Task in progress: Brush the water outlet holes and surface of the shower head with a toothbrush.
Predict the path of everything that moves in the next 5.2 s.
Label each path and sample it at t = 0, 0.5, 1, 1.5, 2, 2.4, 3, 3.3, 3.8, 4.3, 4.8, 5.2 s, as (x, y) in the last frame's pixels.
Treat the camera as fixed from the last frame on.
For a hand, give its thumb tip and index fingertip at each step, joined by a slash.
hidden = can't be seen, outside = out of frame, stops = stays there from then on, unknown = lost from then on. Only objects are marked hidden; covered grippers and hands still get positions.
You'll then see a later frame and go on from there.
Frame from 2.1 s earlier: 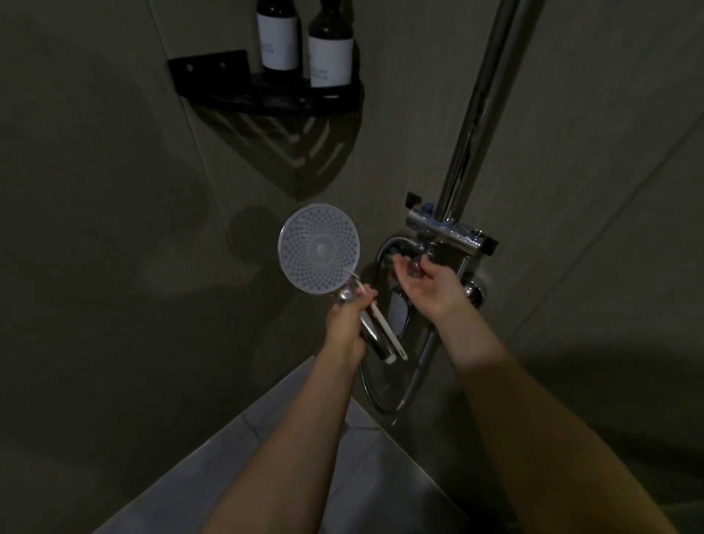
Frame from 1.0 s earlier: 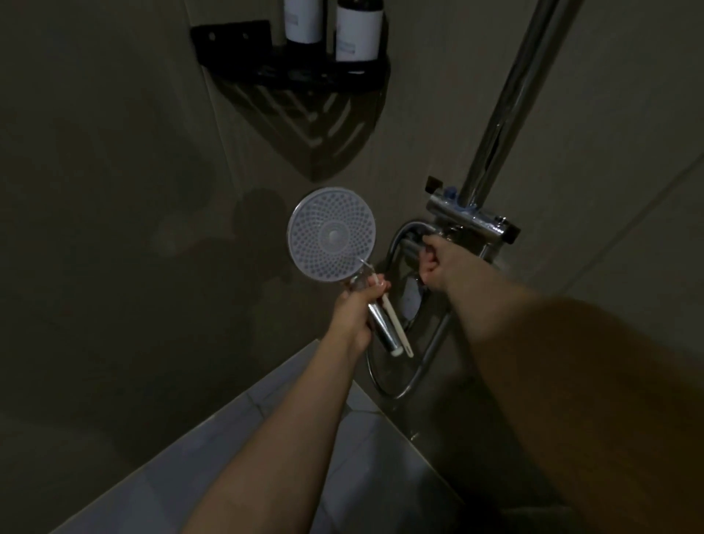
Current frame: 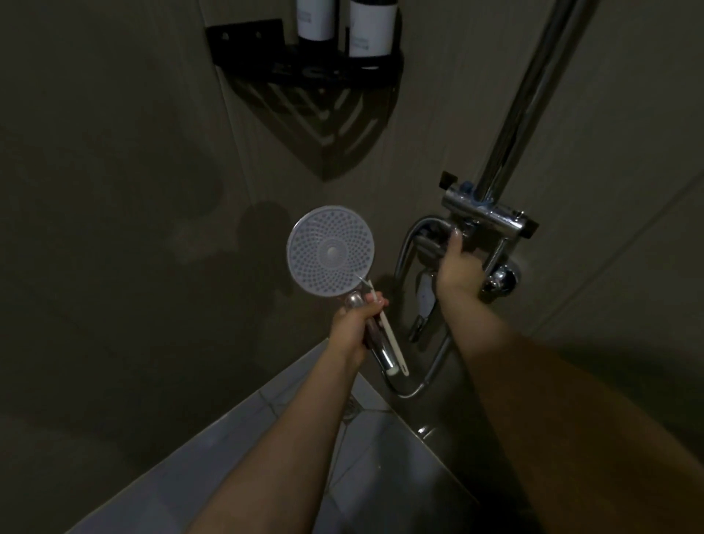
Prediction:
round chrome handheld shower head: (340, 272) (332, 296) (335, 301) (333, 314) (316, 329) (314, 325) (303, 317) (301, 286) (313, 200) (308, 193) (305, 193) (296, 196)
white toothbrush: (389, 331) (385, 341) (384, 349) (381, 354) (428, 373) (427, 366) (393, 310) (385, 251) (332, 155) (360, 102) (348, 138) (333, 148)
small chrome diverter knob: (460, 237) (449, 247) (449, 247) (449, 247) (449, 247) (449, 247) (449, 247) (449, 247) hidden hidden hidden hidden
left hand: (384, 305)/(381, 295) (379, 319)/(376, 313) (379, 328)/(377, 320) (377, 338)/(375, 332) (357, 349)/(351, 347) (356, 348)/(349, 345) (348, 345)/(341, 338) (342, 324)/(335, 311) (338, 263)/(342, 247) (329, 259)/(331, 244) (326, 256)/(329, 247) (321, 256)/(323, 249)
right hand: (460, 233)/(452, 254) (420, 299)/(419, 303) (413, 302)/(408, 307) (376, 367)/(380, 372) (433, 397)/(435, 392) (431, 386)/(433, 376) (403, 322)/(397, 333) (379, 282)/(384, 272) (350, 162)/(349, 175) (376, 125)/(366, 144) (361, 164)/(356, 173) (347, 171)/(334, 193)

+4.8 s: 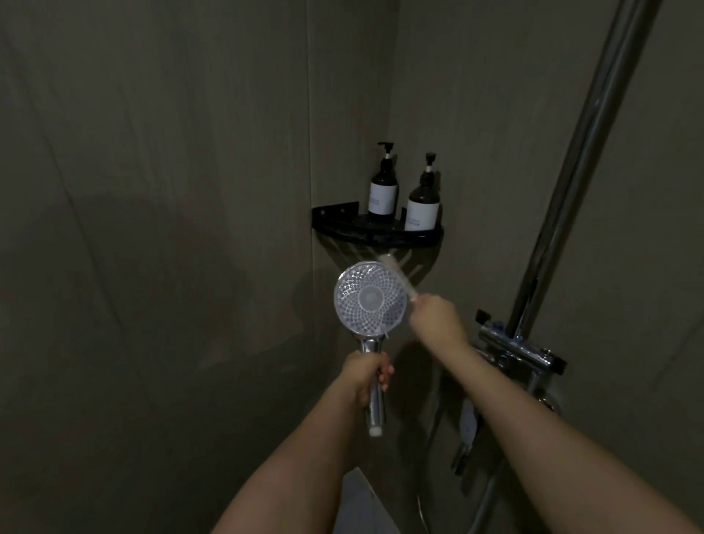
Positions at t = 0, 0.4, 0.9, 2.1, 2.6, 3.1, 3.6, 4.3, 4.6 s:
white toothbrush: (407, 286) (396, 293) (424, 290) (395, 307) (443, 298) (403, 327) (402, 346) (402, 304) (381, 322)
left hand: (382, 373)/(387, 365) (378, 372)/(382, 366) (379, 375)/(383, 369) (378, 377)/(380, 373) (375, 380)/(379, 376) (379, 379)/(381, 375) (377, 383)/(381, 380) stops
right hand: (417, 305)/(411, 310) (406, 309)/(396, 324) (425, 305)/(420, 311) (411, 317)/(410, 329) (446, 315)/(443, 324) (421, 334)/(418, 342) (424, 342)/(424, 357) (416, 311)/(416, 324) (398, 319)/(400, 328)

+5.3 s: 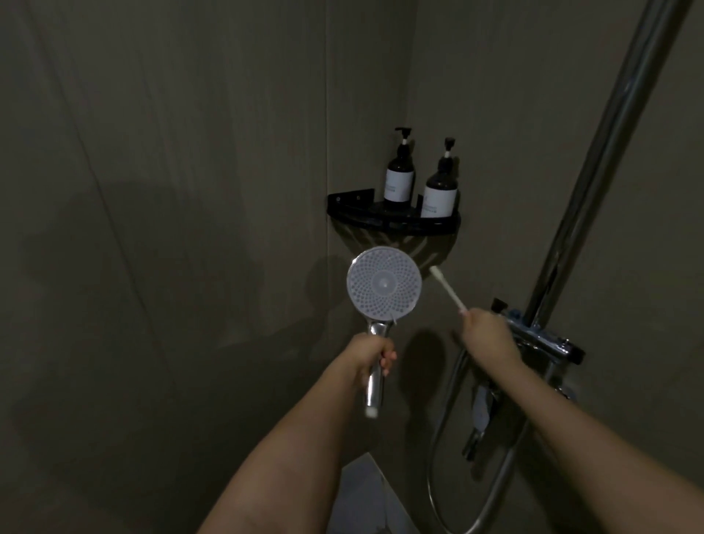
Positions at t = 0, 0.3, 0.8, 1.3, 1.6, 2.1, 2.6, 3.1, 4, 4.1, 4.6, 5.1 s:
round chrome handheld shower head: (382, 305) (381, 304) (383, 306) (391, 310) (392, 303) (384, 276) (376, 259) (376, 260) (365, 255) (365, 256) (360, 257) (364, 267)
white toothbrush: (453, 296) (467, 288) (429, 271) (416, 273) (400, 316) (416, 304) (416, 372) (416, 313) (430, 344) (406, 351) (428, 348) (438, 334)
left hand: (387, 356)/(390, 355) (386, 356)/(390, 353) (390, 357)/(394, 357) (391, 364)/(395, 363) (394, 357)/(400, 354) (359, 276)/(401, 307) (350, 259)/(392, 291) (350, 259)/(393, 291) (343, 254)/(380, 290) (343, 255)/(380, 293) (338, 257)/(374, 293) (344, 266)/(377, 304)
right hand: (459, 312)/(458, 327) (477, 303)/(475, 317) (436, 288)/(432, 307) (422, 280)/(429, 299) (414, 308)/(422, 324) (426, 312)/(428, 328) (433, 363)/(432, 373) (430, 315)/(431, 331) (441, 341)/(443, 351) (425, 351)/(425, 360) (438, 345)/(437, 350) (445, 333)/(449, 341)

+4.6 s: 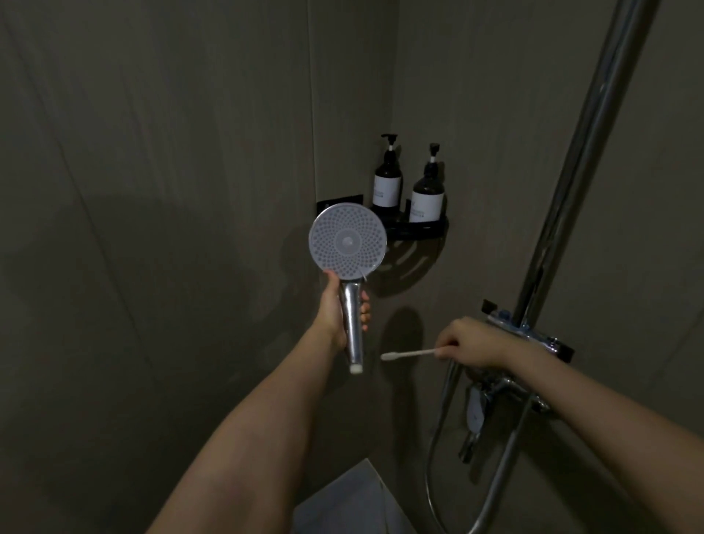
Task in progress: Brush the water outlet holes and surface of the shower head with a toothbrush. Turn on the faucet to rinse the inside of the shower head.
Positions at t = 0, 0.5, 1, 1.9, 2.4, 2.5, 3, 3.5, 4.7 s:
round chrome handheld shower head: (349, 264) (353, 274) (373, 279) (348, 232) (333, 205) (328, 204) (315, 205) (321, 214) (411, 371)
white toothbrush: (419, 352) (428, 339) (433, 252) (411, 193) (378, 199) (376, 201) (371, 216) (376, 222) (376, 222)
left hand: (327, 265)/(364, 300) (333, 274)/(367, 311) (349, 277)/(377, 319) (329, 233)/(353, 273) (316, 205)/(339, 241) (311, 204)/(333, 239) (298, 206)/(320, 237) (305, 215)/(326, 245) (411, 385)/(417, 392)
right hand: (429, 349)/(428, 354) (436, 337)/(440, 344) (439, 262)/(436, 272) (424, 203)/(422, 207) (387, 196)/(383, 204) (386, 197)/(383, 200) (381, 214)/(381, 218) (364, 181)/(364, 199) (485, 349)/(493, 365)

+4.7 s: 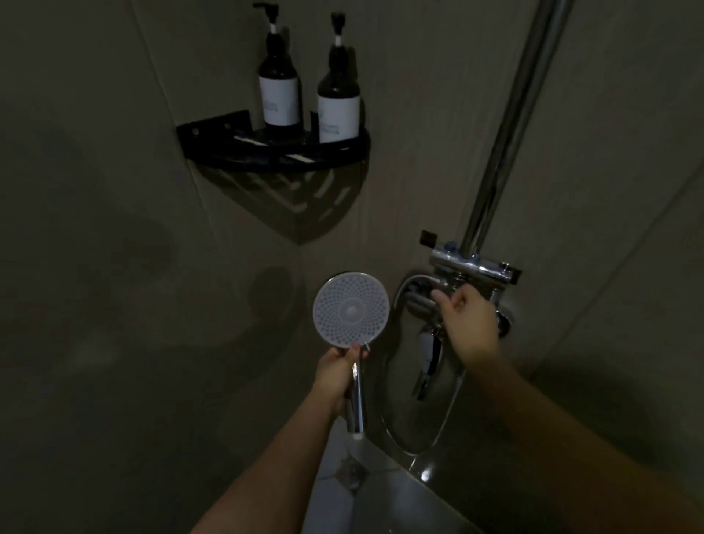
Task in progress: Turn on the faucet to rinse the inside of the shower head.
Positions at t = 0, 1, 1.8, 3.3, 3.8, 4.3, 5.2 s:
round chrome handheld shower head: (353, 330) (379, 382) (415, 409) (404, 419) (401, 416) (402, 414) (398, 410)
left hand: (357, 346)/(364, 352) (368, 380)/(362, 390) (404, 402)/(393, 416) (394, 412)/(384, 425) (391, 410)/(380, 423) (392, 409)/(381, 422) (397, 399)/(384, 418)
right hand: (435, 292)/(445, 307) (428, 302)/(432, 297) (427, 365)/(413, 331) (423, 367)/(409, 331) (420, 360)/(412, 326) (420, 361)/(412, 328) (416, 415)/(425, 407)

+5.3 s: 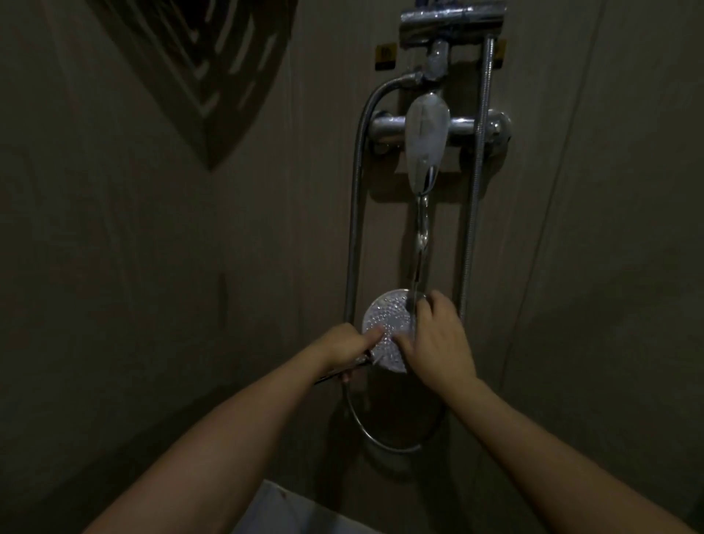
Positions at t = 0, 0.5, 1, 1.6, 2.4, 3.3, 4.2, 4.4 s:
round chrome handheld shower head: (388, 341) (394, 357) (395, 359) (402, 322) (360, 316) (391, 317) (380, 315) (385, 333)
left hand: (384, 324)/(366, 362) (387, 331)/(362, 351) (387, 337)/(370, 366) (403, 341)/(410, 346) (422, 342)/(432, 346) (444, 358)/(450, 369) (399, 342)/(402, 345) (352, 295)/(384, 305)
right hand: (392, 331)/(414, 299) (386, 309)/(396, 295) (397, 299)/(410, 289) (390, 405)/(390, 400) (402, 376)/(407, 375) (420, 390)/(420, 391) (383, 402)/(374, 397) (380, 413)/(390, 414)

